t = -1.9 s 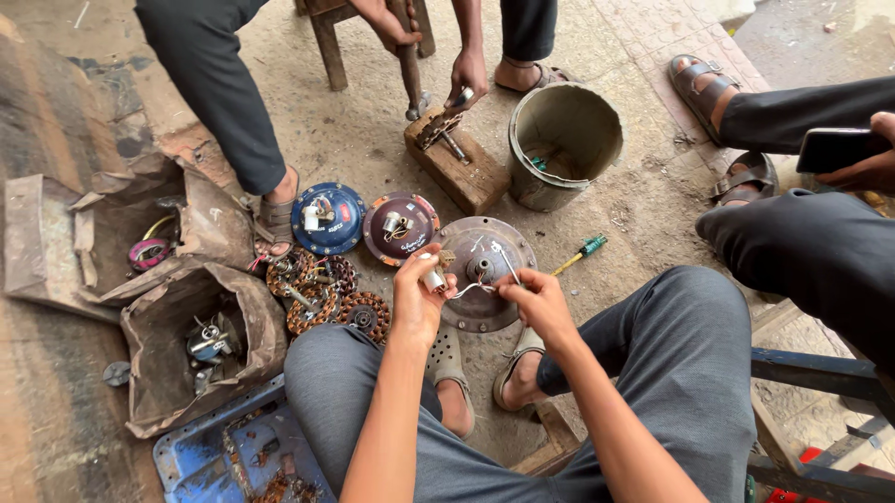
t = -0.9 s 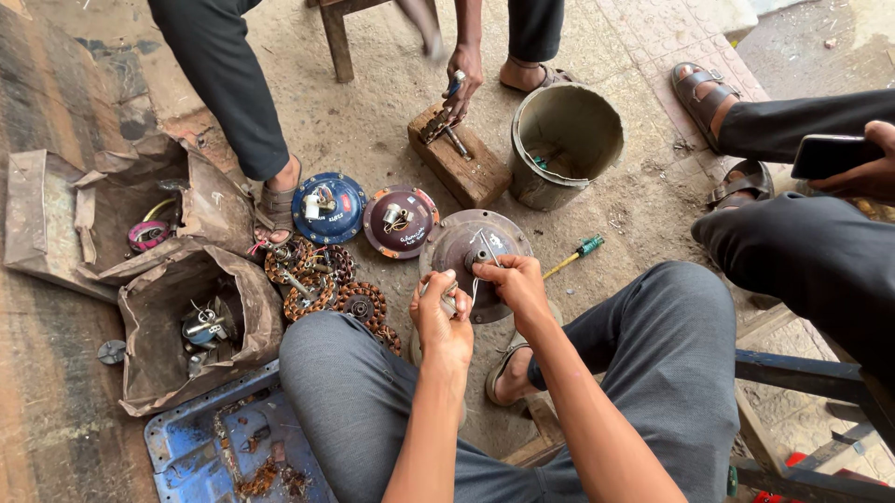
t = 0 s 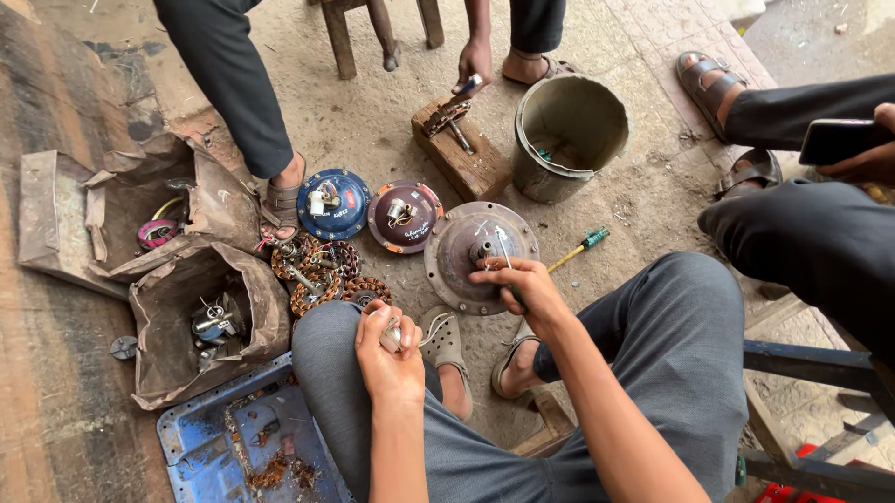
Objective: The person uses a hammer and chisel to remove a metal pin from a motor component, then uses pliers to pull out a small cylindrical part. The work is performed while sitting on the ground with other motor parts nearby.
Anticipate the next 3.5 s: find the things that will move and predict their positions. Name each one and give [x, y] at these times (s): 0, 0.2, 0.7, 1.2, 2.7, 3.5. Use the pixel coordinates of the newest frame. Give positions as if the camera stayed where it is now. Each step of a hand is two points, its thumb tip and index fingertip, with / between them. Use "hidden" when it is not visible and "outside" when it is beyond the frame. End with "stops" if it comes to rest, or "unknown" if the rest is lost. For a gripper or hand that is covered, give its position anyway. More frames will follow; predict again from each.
small cylindrical capacitor with terminal block and wires: [390, 335] [401, 328] [467, 295] [468, 285] [489, 362] [494, 388]
small screwdriver with dark green handle: [510, 277] [518, 266] [517, 261] [503, 261] [592, 365] [643, 442]
left hand: [384, 310]/[382, 307] [385, 298]/[404, 303] [479, 261]/[484, 270] [483, 262]/[486, 264] [484, 391]/[503, 326] [517, 433]/[504, 347]
right hand: [496, 271]/[483, 264] [489, 267]/[487, 266] [490, 262]/[492, 262] [492, 269]/[493, 257] [585, 384]/[567, 356] [643, 468]/[622, 436]

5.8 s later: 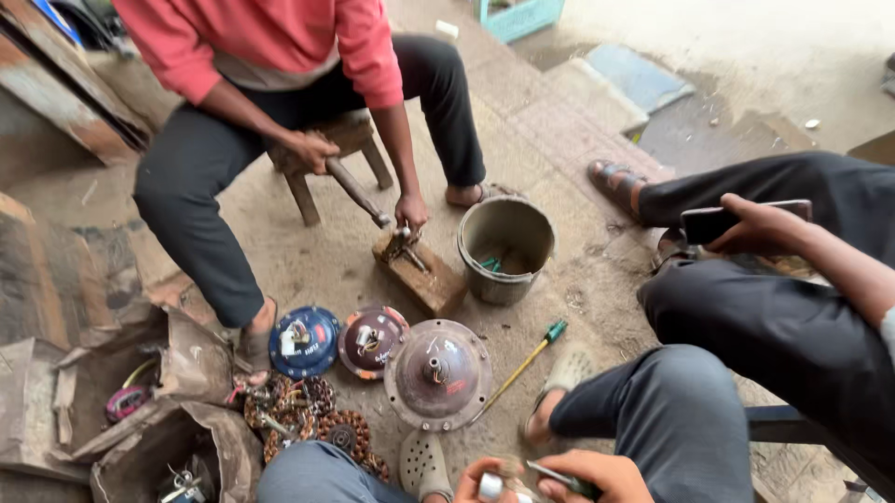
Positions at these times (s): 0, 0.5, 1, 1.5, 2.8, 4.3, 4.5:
small cylindrical capacitor with terminal block and wires: [496, 489] [515, 352] [515, 361] [506, 340] stops
small screwdriver with dark green handle: [562, 479] [533, 351] [537, 365] [558, 366] [544, 407] [497, 389] [497, 389]
long-nose pliers with teal handles: [491, 264] [491, 264] [491, 264] [491, 264] [491, 264] [524, 316] [524, 297]
left hand: [509, 479]/[497, 441] [523, 496]/[524, 488] outside/[530, 494] outside/[523, 494] [450, 400]/[449, 399] unknown
right hand: [635, 343]/[618, 325] [528, 358]/[521, 355] [532, 376]/[526, 374] [553, 369]/[550, 364] [536, 392]/[536, 389] [506, 313]/[513, 309] [512, 306]/[519, 300]

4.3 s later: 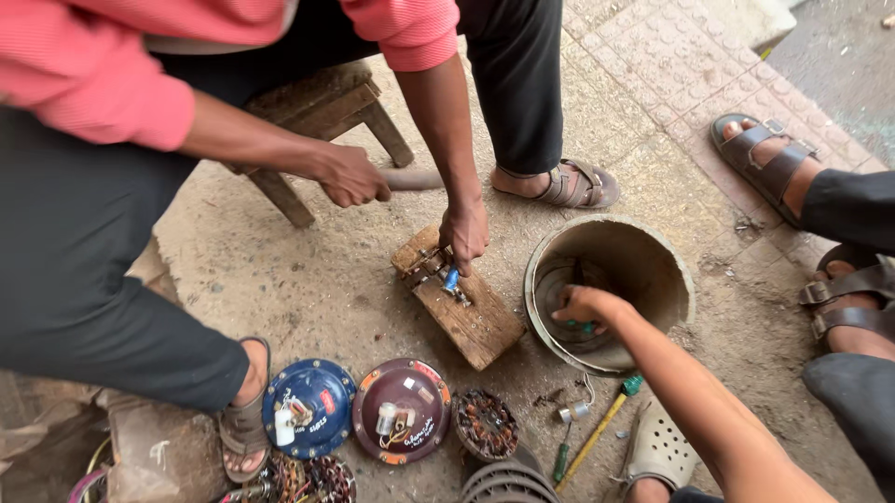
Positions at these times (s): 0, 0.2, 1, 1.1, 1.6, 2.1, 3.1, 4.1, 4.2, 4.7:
long-nose pliers with teal handles: [580, 323] [582, 303] outside outside outside outside outside outside outside outside
right hand: [558, 321]/[565, 311] [568, 316]/[575, 305] outside/[643, 466] outside outside outside outside outside outside outside

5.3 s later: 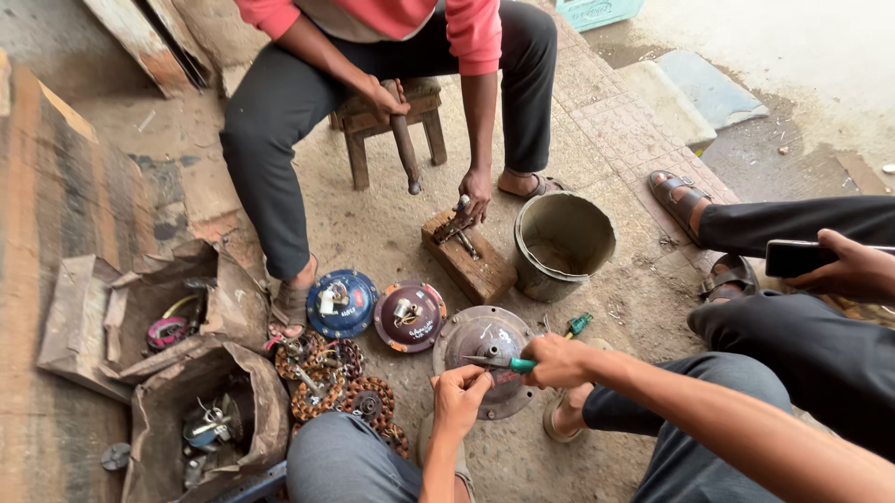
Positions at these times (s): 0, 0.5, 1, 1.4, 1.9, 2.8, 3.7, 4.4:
long-nose pliers with teal handles: [509, 363] [561, 408] [580, 393] [533, 373] [530, 364] [568, 433] [520, 365] hidden
left hand: [486, 378]/[486, 383] [500, 422]/[495, 425] [534, 461]/[532, 434] [534, 491]/[523, 473] [542, 488]/[527, 474] [533, 491]/[518, 483] [520, 481]/[504, 472] [419, 351]/[418, 353]
right hand: [525, 384]/[527, 381] [576, 423]/[580, 414] [593, 413]/[587, 408] [536, 400]/[538, 394] [537, 383]/[548, 390] [597, 446]/[584, 420] [515, 375]/[530, 381] [514, 322]/[505, 321]

